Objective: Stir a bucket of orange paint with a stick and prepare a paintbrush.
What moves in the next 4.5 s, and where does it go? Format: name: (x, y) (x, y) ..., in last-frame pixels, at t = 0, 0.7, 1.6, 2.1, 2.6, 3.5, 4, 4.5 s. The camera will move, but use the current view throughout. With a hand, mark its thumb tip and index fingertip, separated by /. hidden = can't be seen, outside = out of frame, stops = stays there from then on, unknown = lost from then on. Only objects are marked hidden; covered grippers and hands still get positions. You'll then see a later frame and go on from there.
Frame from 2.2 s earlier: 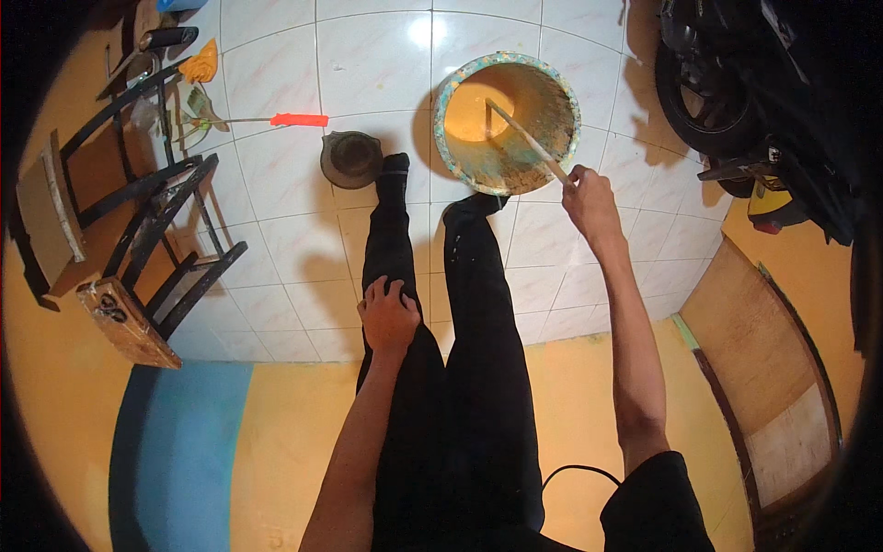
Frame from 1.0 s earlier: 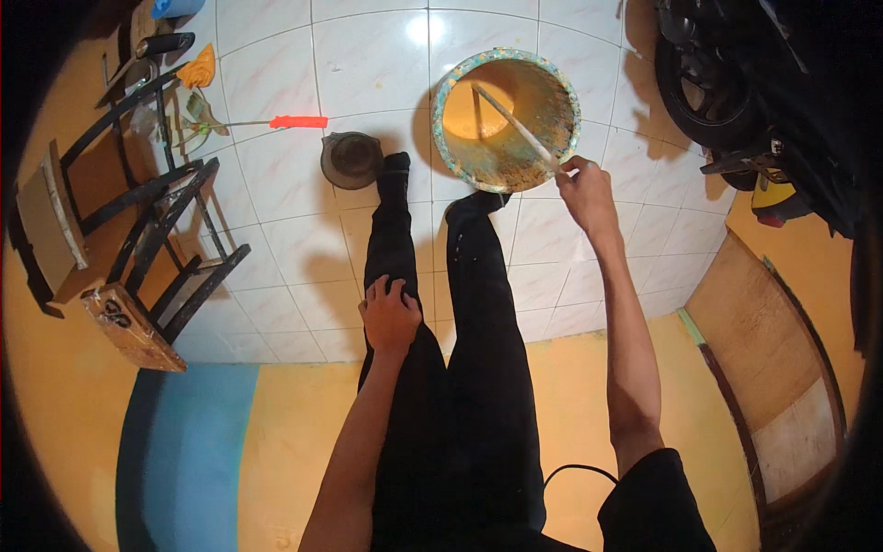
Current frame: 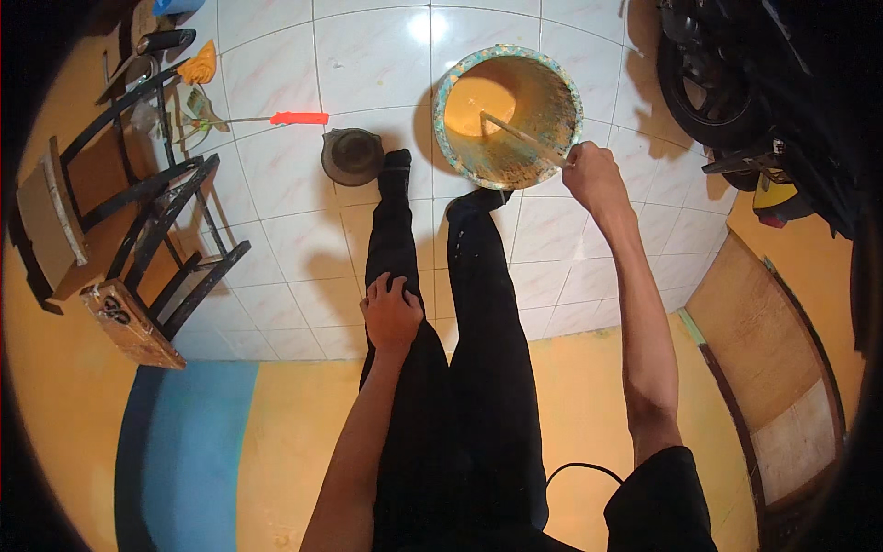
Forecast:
long wooden stirring stick: (527, 139) (524, 123) (522, 136) (495, 153) (543, 114) (501, 143) (547, 119) (524, 113)
right hand: (573, 164)/(574, 163) (568, 168)/(569, 163) (556, 183)/(558, 180) (526, 207)/(529, 203) (572, 148)/(575, 144) (557, 160)/(552, 149) (581, 153)/(584, 149) (569, 158)/(571, 150)

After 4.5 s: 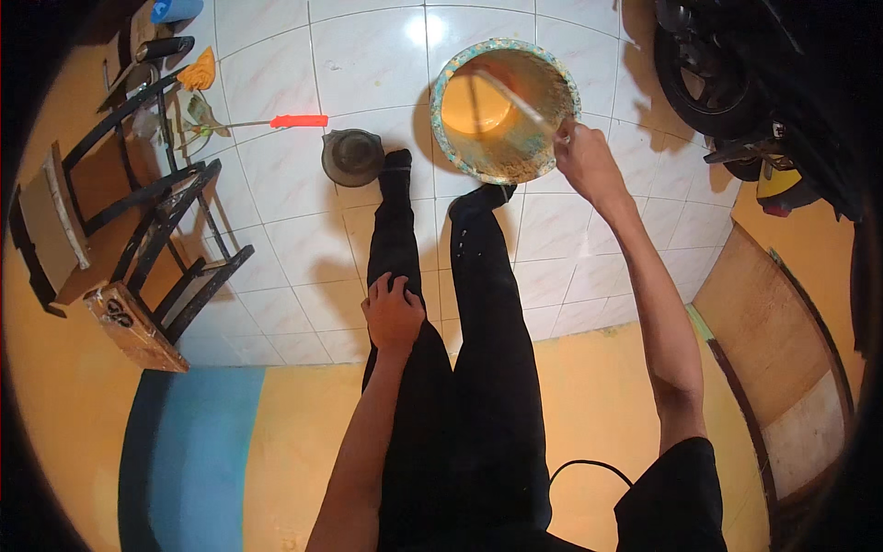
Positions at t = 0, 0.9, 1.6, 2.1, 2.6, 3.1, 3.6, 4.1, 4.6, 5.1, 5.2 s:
long wooden stirring stick: (521, 105) (529, 148) (531, 139) (528, 93) (514, 140) (546, 112) (523, 103) (500, 123) (531, 145) (549, 108) (523, 103)
right hand: (568, 149)/(571, 140) (566, 169)/(567, 161) (563, 157)/(567, 150) (569, 135)/(568, 127) (565, 145)/(567, 137) (581, 150)/(583, 143) (563, 155)/(563, 146) (559, 163)/(558, 156) (570, 157)/(567, 154) (584, 151)/(581, 143) (567, 153)/(563, 148)

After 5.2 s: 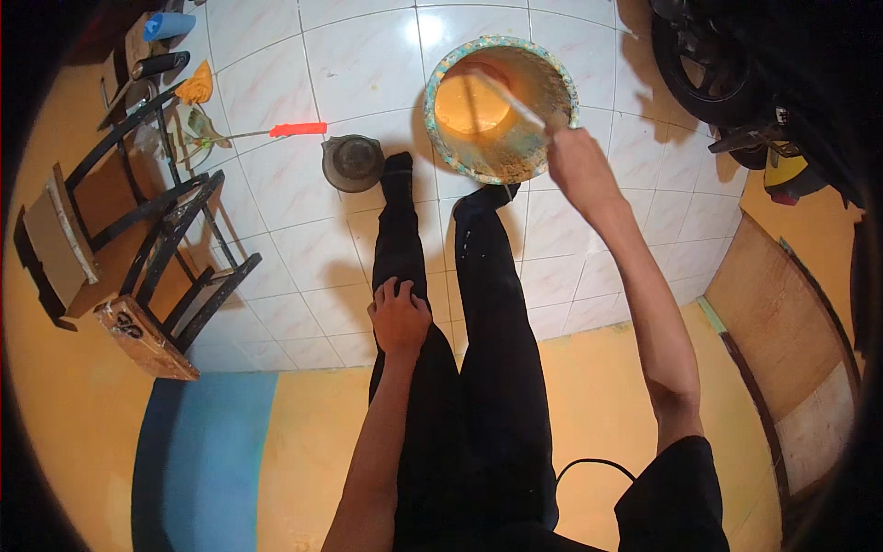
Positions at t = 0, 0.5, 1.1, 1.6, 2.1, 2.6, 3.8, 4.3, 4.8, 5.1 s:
long wooden stirring stick: (513, 101) (494, 146) (530, 105) (500, 124) (511, 145) (521, 147) (520, 130) (517, 149) (524, 136) (517, 118)
right hand: (562, 149)/(558, 145) (552, 164)/(545, 157) (574, 157)/(572, 148) (558, 159)/(553, 149) (565, 154)/(565, 147) (570, 164)/(571, 158) (568, 177)/(566, 165) (568, 175)/(565, 165) (567, 147)/(564, 140) (558, 167)/(553, 159)

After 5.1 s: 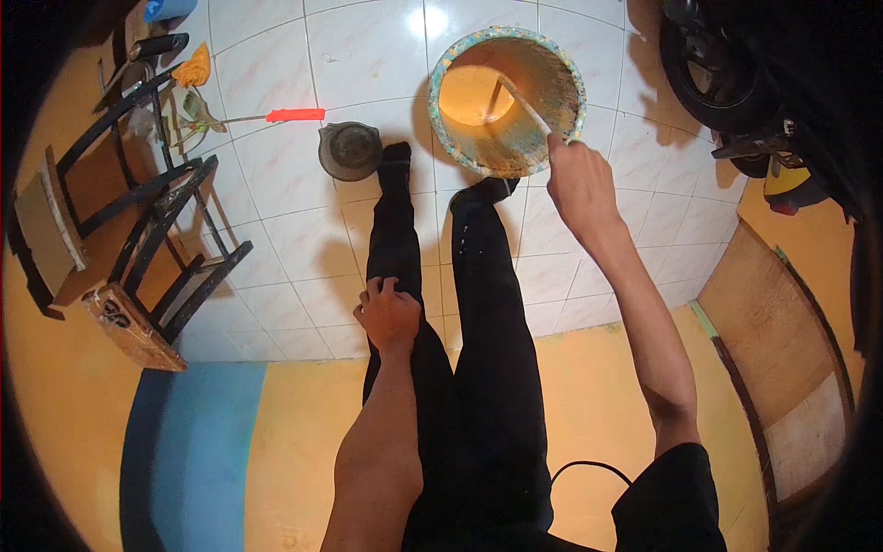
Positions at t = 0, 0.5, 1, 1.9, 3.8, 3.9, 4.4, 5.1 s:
long wooden stirring stick: (528, 110) (549, 121) (553, 140) (539, 127) (495, 89) (504, 89) (486, 99) (541, 134)
translucent gray plastic water scoop: (350, 150) (350, 150) (350, 150) (350, 150) (350, 150) (350, 150) (355, 148) (330, 120)
left hand: (398, 294)/(393, 281) (398, 296)/(394, 282) (398, 295)/(395, 280) (398, 292)/(395, 277) (241, 153)/(245, 159) (236, 154)/(238, 158) (356, 162)/(344, 143) (300, 131)/(302, 114)
right hand: (568, 163)/(563, 154) (599, 171)/(598, 158) (602, 188)/(602, 179) (585, 166)/(586, 160) (538, 114)/(544, 109) (527, 105)/(538, 98) (515, 124)/(524, 114) (575, 201)/(576, 183)

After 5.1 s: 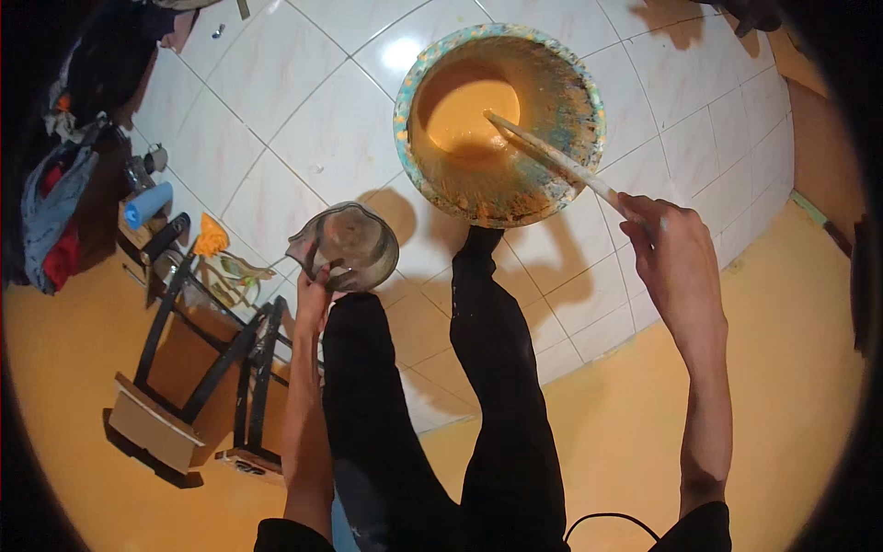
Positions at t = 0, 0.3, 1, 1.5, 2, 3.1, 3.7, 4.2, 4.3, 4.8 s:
long wooden stirring stick: (559, 159) (579, 165) (585, 175) (592, 170) (583, 153) (551, 157) (537, 109) (505, 166) (518, 171) (496, 169)
translucent gray plastic water scoop: (348, 247) (346, 236) (404, 192) (409, 188) (372, 214) (414, 222) (405, 226) stops
left hand: (331, 264)/(325, 244) (301, 266)/(299, 229) (335, 214)/(343, 195) (340, 205)/(345, 196) (330, 240)/(331, 213) (411, 244)/(399, 233) (372, 350)/(367, 336) (369, 393)/(359, 379) (364, 393)/(356, 380) (359, 376)/(351, 366)
right hand: (639, 226)/(631, 200) (649, 230)/(640, 210) (643, 234)/(636, 214) (648, 231)/(644, 213) (635, 226)/(630, 211) (640, 182)/(631, 175) (628, 165)/(613, 149) (613, 179)/(597, 157) (619, 185)/(600, 159) (558, 185)/(559, 180)

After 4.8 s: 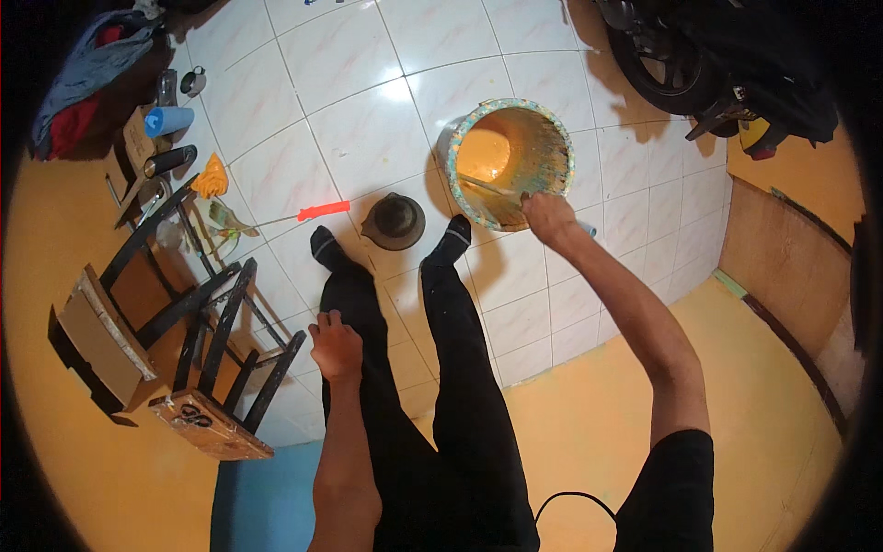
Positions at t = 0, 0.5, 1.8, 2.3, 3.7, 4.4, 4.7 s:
long wooden stirring stick: (497, 190) (486, 178) (497, 155) (538, 175) (539, 160) (500, 179) (510, 191)
left hand: (343, 328)/(338, 318) (348, 337)/(345, 327) stops
right hand: (536, 209)/(536, 208) (514, 176)/(516, 175) (531, 175)/(529, 169) (549, 187)/(553, 182) (570, 190)/(569, 188) (540, 184)/(541, 185) (540, 190)/(541, 188)

